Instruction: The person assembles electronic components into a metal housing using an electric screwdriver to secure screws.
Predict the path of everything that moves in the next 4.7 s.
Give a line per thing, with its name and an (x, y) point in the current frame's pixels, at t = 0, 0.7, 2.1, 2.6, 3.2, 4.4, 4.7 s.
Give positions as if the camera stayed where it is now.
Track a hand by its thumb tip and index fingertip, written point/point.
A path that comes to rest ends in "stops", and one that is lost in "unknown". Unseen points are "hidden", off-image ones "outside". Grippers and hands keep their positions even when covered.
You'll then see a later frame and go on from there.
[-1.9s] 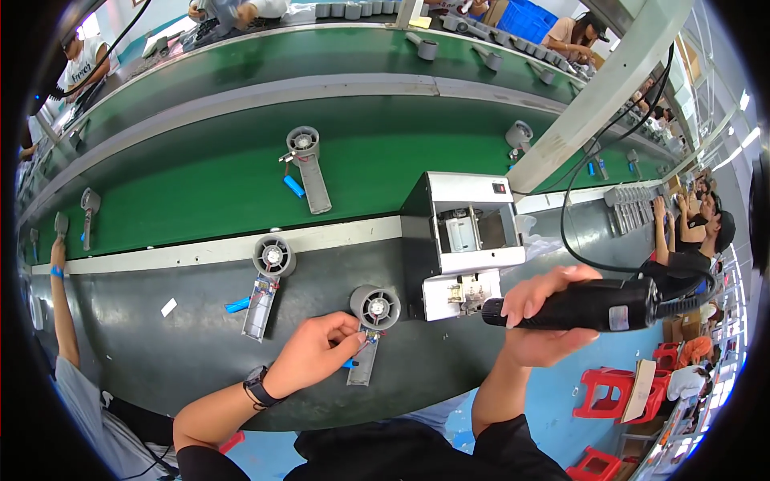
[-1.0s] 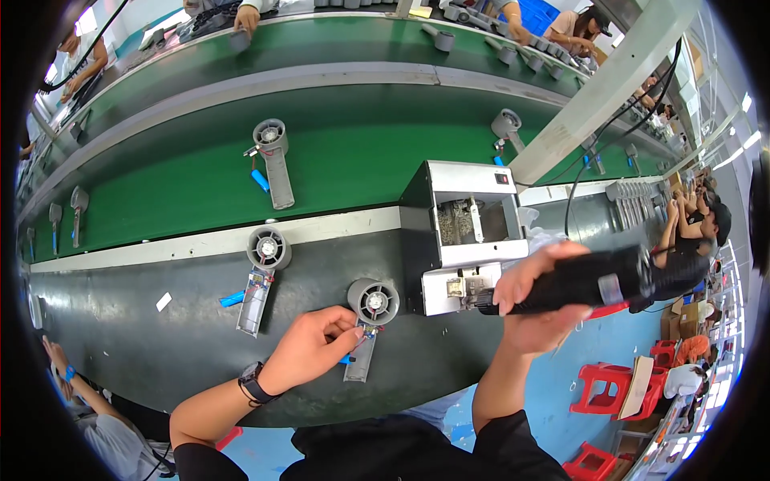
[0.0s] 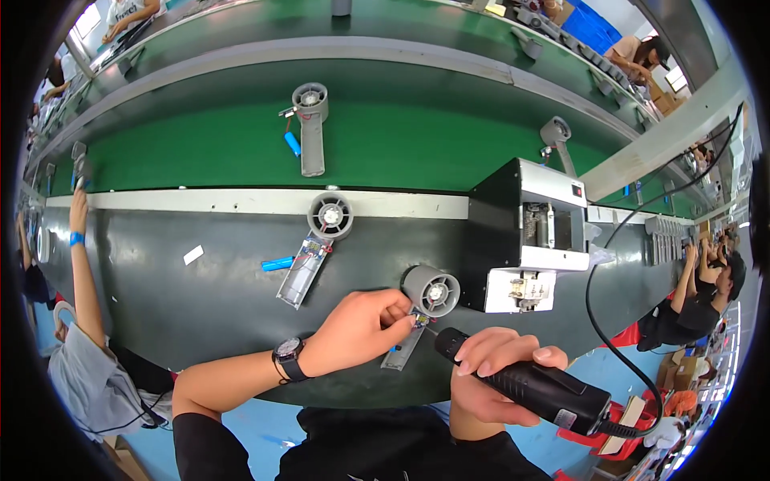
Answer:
black electric screwdriver: (529, 385) (511, 384) (524, 370) (451, 324) (478, 323) (474, 322) (526, 325)
gray handheld fan housing with blue battery: (421, 311) (382, 305) (290, 110) stops
gray handheld fan housing with blue battery: (312, 124) (312, 124) (242, 127) (320, 148) (473, 248) (437, 265) (428, 268)
left hand: (411, 324)/(404, 320) (411, 323)/(407, 318) (231, 131)/(219, 110) (303, 171)/(311, 162) (411, 276)/(421, 262) (429, 279)/(441, 265) (420, 280)/(427, 280)
right hand: (533, 432)/(547, 349) (508, 433)/(526, 350) (553, 392)/(539, 337) (429, 340)/(418, 291) (462, 331)/(447, 297) (448, 338)/(432, 306) (563, 333)/(518, 301)

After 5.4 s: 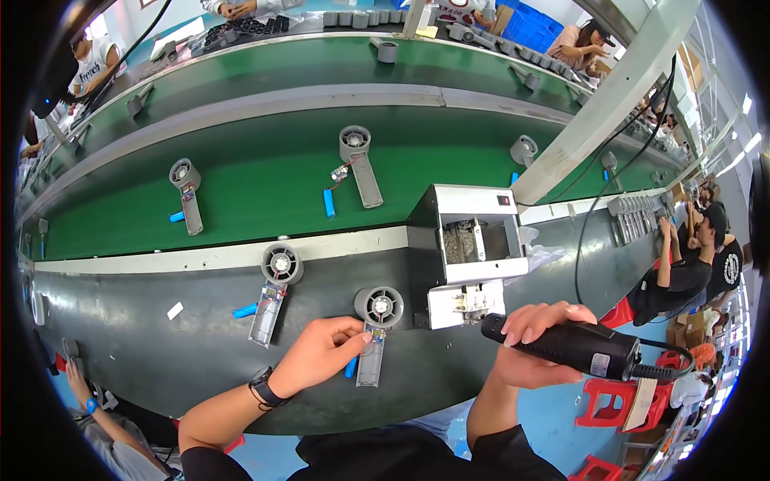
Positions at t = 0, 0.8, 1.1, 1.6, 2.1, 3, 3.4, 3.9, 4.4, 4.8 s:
black electric screwdriver: (563, 344) (555, 327) (491, 372) (475, 374) (462, 381) (507, 357) (487, 348) (447, 334) (370, 323) (403, 327)
gray handheld fan housing with blue battery: (375, 331) (381, 328) (384, 331) (385, 334) (388, 333) (204, 209) (203, 241) stops
gray handheld fan housing with blue battery: (359, 161) (359, 161) (359, 161) (359, 161) (359, 161) (359, 161) (359, 161) (275, 181) (445, 325) (453, 297)
left hand: (367, 340)/(367, 343) (372, 338)/(371, 342) (374, 339)/(373, 344) (373, 343)/(371, 346) (371, 342)/(367, 347) (195, 211)/(197, 221) (225, 181)/(218, 166) (245, 175)/(235, 193) (335, 286)/(344, 278) (335, 304)/(345, 288)
right hand: (581, 386)/(574, 305) (599, 353)/(560, 289) (518, 414)/(497, 342) (500, 419)/(480, 342) (472, 430)/(458, 353) (544, 390)/(515, 336) (503, 376)/(467, 321) (453, 354)/(413, 307) (352, 341)/(334, 316) (384, 336)/(366, 306)

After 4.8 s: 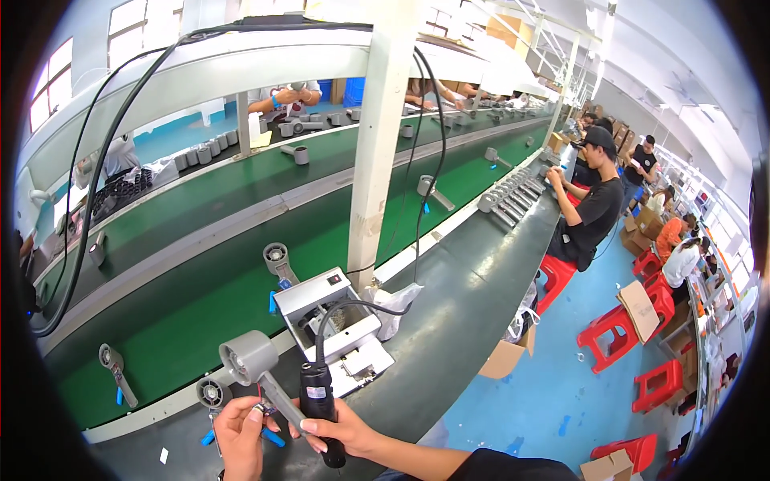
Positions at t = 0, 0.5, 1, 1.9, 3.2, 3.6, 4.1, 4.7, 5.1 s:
black electric screwdriver: (320, 411) (332, 403) (325, 413) (322, 415) (413, 340) (380, 316) (418, 351) (381, 309) (403, 363)
gray handheld fan housing with blue battery: (265, 378) (275, 376) (262, 387) (256, 391) (298, 416) (296, 414) (295, 411) (294, 409) (288, 410)
left hand: (254, 412)/(259, 399) (272, 412)/(275, 402) (261, 408)/(262, 403) (261, 406)/(261, 402) (308, 429)/(310, 430) stops
right hand: (305, 423)/(287, 407) (315, 418)/(302, 404) (307, 429)/(292, 414) (306, 432)/(294, 417) (437, 353)/(397, 316) (396, 323)/(363, 305) (452, 369)/(405, 325) (404, 319)/(357, 307) (455, 365)/(394, 341)

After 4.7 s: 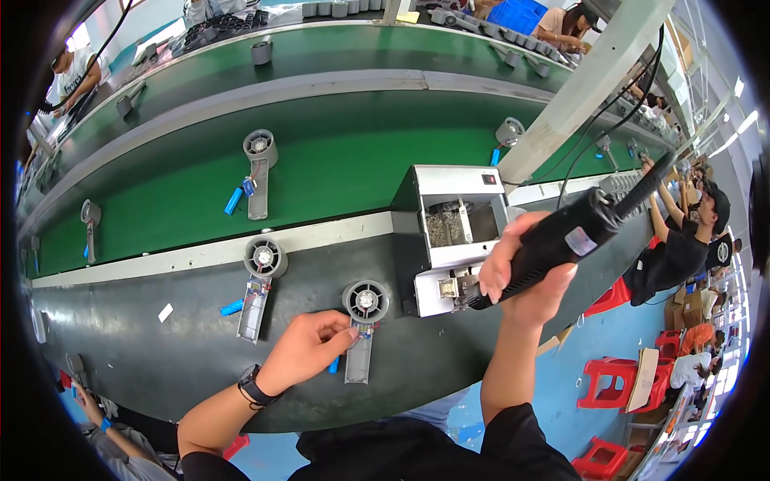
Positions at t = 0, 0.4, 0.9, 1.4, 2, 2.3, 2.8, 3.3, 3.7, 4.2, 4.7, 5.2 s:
black electric screwdriver: (547, 248) (536, 324) (448, 385) (437, 382) (436, 393) (463, 381) (455, 376) (345, 342) (388, 347) (420, 334) (410, 342) (404, 341)
gray handheld fan housing with blue battery: (362, 326) (349, 324) (313, 328) (306, 327) (278, 330) (199, 226) (187, 196) stops
gray handheld fan housing with blue battery: (259, 170) (259, 170) (259, 170) (259, 170) (259, 170) (259, 170) (166, 195) (177, 284) (311, 303) (342, 288) (323, 306) (318, 305)
left hand: (353, 334)/(352, 339) (353, 336)/(351, 340) (354, 340)/(350, 343) (354, 340)/(347, 342) (350, 333)/(345, 333) (310, 198)/(307, 200) (183, 206)/(176, 190) (284, 280)/(282, 249) (344, 323)/(339, 287) (331, 311)/(356, 300) (333, 307)/(343, 300) (335, 304)/(341, 295)
right hand: (577, 276)/(508, 228) (591, 354)/(541, 293) (466, 438)/(455, 353) (457, 433)/(444, 347) (460, 448)/(451, 365) (505, 417)/(481, 348) (491, 397)/(457, 346) (318, 356)/(318, 332) (363, 357)/(357, 328) (394, 342)/(386, 307) (381, 354)/(369, 321) (374, 353)/(362, 323)

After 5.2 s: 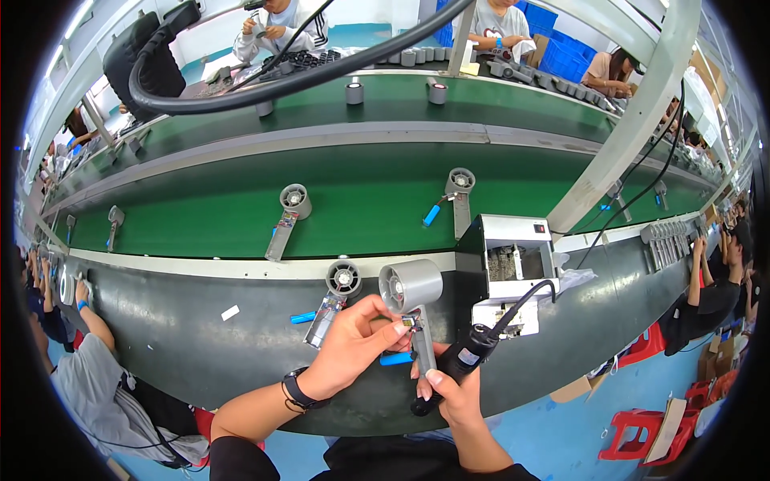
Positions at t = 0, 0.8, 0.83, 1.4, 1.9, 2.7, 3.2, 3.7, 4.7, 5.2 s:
black electric screwdriver: (456, 366) (587, 366) (588, 365) (587, 353) (575, 273) (522, 371) (509, 366) (501, 377) (535, 373) (477, 366)
gray handheld fan housing with blue battery: (417, 310) (427, 336) (427, 336) (428, 339) (431, 339) (429, 338) (424, 338) (421, 337) (271, 212) (246, 215)
gray handheld fan housing with blue battery: (461, 197) (461, 197) (461, 197) (461, 197) (461, 197) (461, 197) (461, 197) (461, 197) (461, 197) (345, 210)
left hand: (400, 326)/(406, 319) (417, 341)/(413, 351) (417, 343)/(412, 352) (417, 346)/(415, 354) (419, 347)/(417, 354) (422, 351)/(417, 355) (421, 352)/(414, 356) (421, 350)/(411, 355) (275, 204)/(267, 191) (339, 221)/(344, 210)
right hand: (428, 374)/(419, 348) (615, 390)/(604, 339) (614, 393)/(606, 339) (601, 383)/(598, 324) (587, 288)/(549, 259) (544, 406)/(531, 346) (525, 401)/(515, 340) (497, 420)/(499, 358) (575, 387)/(550, 349) (471, 377)/(458, 341)

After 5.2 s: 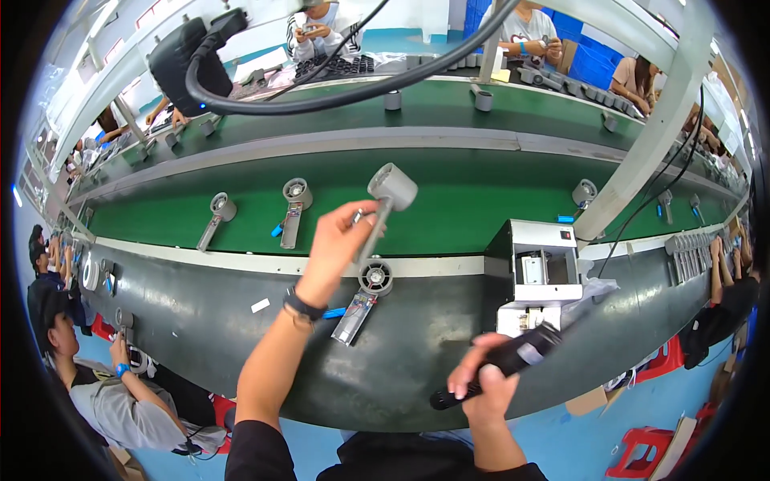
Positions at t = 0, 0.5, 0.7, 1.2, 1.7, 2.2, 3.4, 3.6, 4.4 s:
black electric screwdriver: (499, 364) (470, 359) (495, 357) (506, 357) (495, 359) (491, 355) (604, 309) (586, 268) (616, 317)
gray handheld fan housing with blue battery: (385, 208) (473, 303) (485, 301) (482, 304) (466, 311) (464, 310) (462, 330) stops
left hand: (374, 219)/(379, 210) (448, 323)/(447, 298) (443, 331)/(449, 311) (447, 335)/(459, 331) (445, 327)/(451, 327) (452, 322)/(464, 314) (447, 340)/(442, 345) stops
right hand: (494, 374)/(483, 340) (449, 359)/(448, 332) (477, 357)/(470, 333) (481, 360)/(479, 328) (465, 366)/(465, 333) (474, 362)/(461, 335) (614, 331)/(592, 285) (595, 281)/(560, 254) (656, 336)/(631, 290)

